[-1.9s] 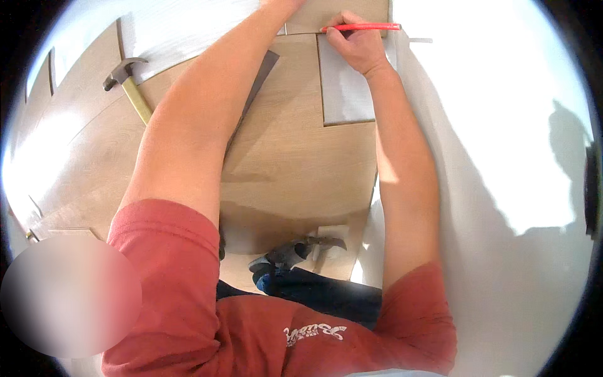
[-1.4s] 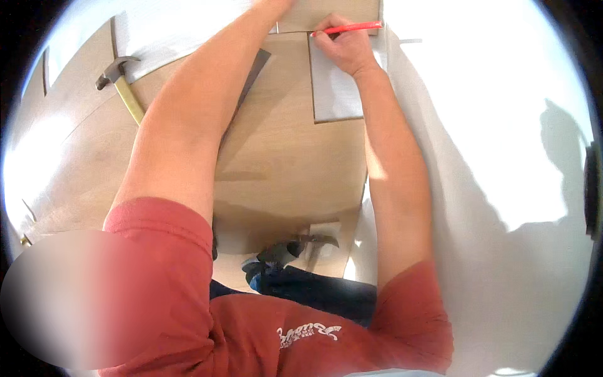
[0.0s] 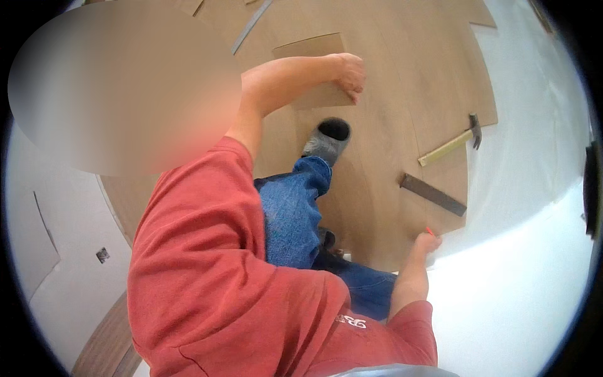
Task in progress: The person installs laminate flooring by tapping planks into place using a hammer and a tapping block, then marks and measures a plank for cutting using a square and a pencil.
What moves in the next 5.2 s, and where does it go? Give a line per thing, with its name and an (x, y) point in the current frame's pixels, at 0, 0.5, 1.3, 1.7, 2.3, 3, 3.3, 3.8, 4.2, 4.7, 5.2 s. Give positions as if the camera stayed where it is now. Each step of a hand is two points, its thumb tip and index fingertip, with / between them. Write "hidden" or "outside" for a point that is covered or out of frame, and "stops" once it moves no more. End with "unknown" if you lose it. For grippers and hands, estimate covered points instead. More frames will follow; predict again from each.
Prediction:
red pencil: (430, 231) (411, 186) (375, 117) (376, 118) (373, 117) (374, 118) (375, 119) (372, 118) (373, 118) (373, 119) (369, 115)
short laminate plank: (316, 71) (329, 56) stops
metal try square: (249, 28) (251, 31) (348, 72) (348, 73) (343, 74) (344, 70) (344, 69) (345, 70) stops
left hand: (357, 102)/(350, 87) (242, 53)/(241, 43) (341, 115)/(346, 101) (331, 114)/(335, 104) (329, 113)/(334, 100) (335, 108)/(342, 85) (338, 108)/(348, 77) stops
right hand: (429, 232)/(436, 234) (412, 169)/(411, 168) (378, 116)/(374, 98) (378, 118)/(373, 101) (376, 118)/(372, 102) (376, 117)/(372, 103) (376, 119)/(372, 104) (374, 118)/(371, 103) (374, 118)/(371, 105) (373, 119)/(371, 105) (366, 113)/(371, 99)

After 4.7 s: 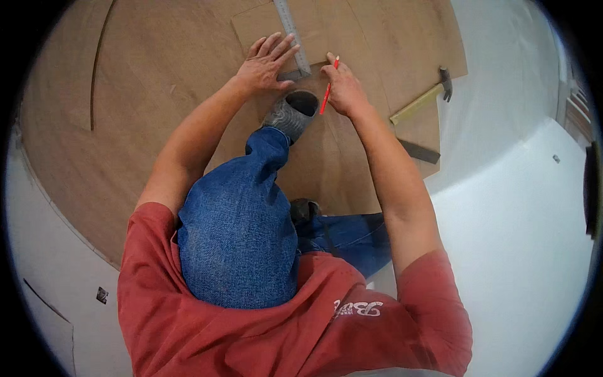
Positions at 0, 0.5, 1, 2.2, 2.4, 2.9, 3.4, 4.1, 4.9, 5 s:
red pencil: (330, 86) (325, 83) (316, 94) (338, 24) (312, 10) (313, 31) (374, 126) (358, 124) (458, 101) (460, 113)
metal try square: (293, 40) (295, 41) (297, 40) (296, 39) (295, 38) (297, 41) (267, 8) (293, 1) stops
left hand: (288, 82)/(297, 46) (290, 82)/(298, 46) (291, 81)/(299, 46) (292, 80)/(300, 45) (292, 82)/(301, 46) (292, 80)/(302, 45) (277, 56)/(278, 22) (200, 97)/(194, 88) (119, 39)/(96, 44) (123, 50)/(101, 53)
right hand: (330, 85)/(326, 71) (322, 82)/(325, 65) (311, 86)/(316, 76) (320, 20)/(322, 19) (305, 6)/(304, 4) (308, 31)/(307, 28) (365, 126)/(366, 114) (342, 149)/(352, 117) (435, 104)/(445, 101) (442, 109)/(452, 110)

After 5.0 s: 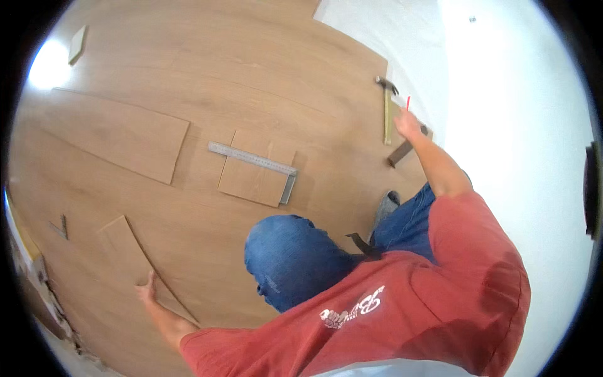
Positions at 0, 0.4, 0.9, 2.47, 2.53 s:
red pencil: (408, 105) hidden hidden (439, 128) (452, 128)
long laminate plank: (141, 273) (141, 273) (133, 271) (393, 51) (407, 57)
left hand: (156, 271)/(136, 282) (155, 283)/(153, 292) (152, 264)/(129, 276) outside (374, 11)/(351, 8)
right hand: (396, 117)/(401, 108) (374, 115)/(389, 110) (389, 117)/(394, 116) (430, 130)/(430, 125) (442, 126)/(441, 120)

